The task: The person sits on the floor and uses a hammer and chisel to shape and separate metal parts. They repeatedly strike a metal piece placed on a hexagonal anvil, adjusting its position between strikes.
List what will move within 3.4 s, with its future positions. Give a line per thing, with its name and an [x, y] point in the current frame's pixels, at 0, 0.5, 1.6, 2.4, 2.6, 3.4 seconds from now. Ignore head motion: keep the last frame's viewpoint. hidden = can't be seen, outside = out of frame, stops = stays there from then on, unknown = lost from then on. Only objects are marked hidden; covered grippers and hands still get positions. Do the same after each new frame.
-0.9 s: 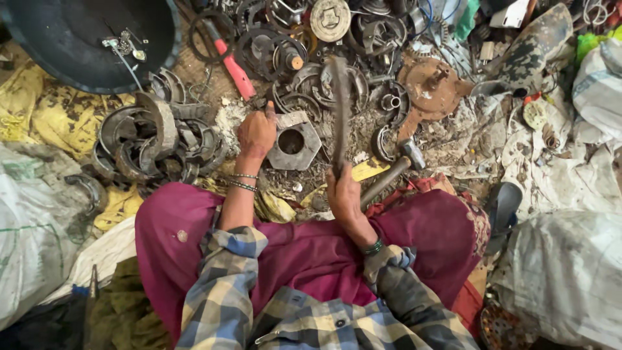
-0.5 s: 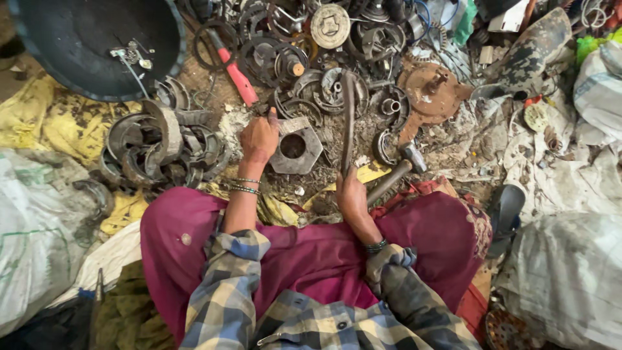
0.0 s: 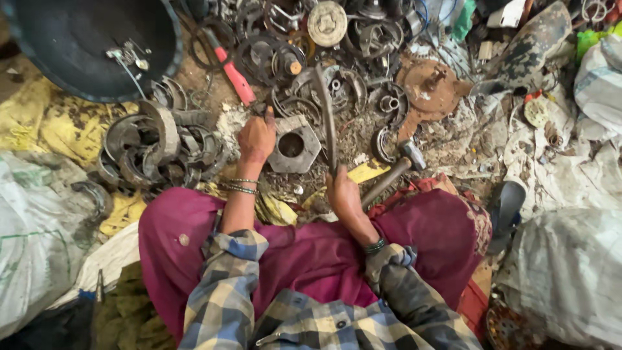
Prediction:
curved metal sickle blade: [328, 126] [340, 125] [363, 121] [330, 127] [367, 128] [333, 134]

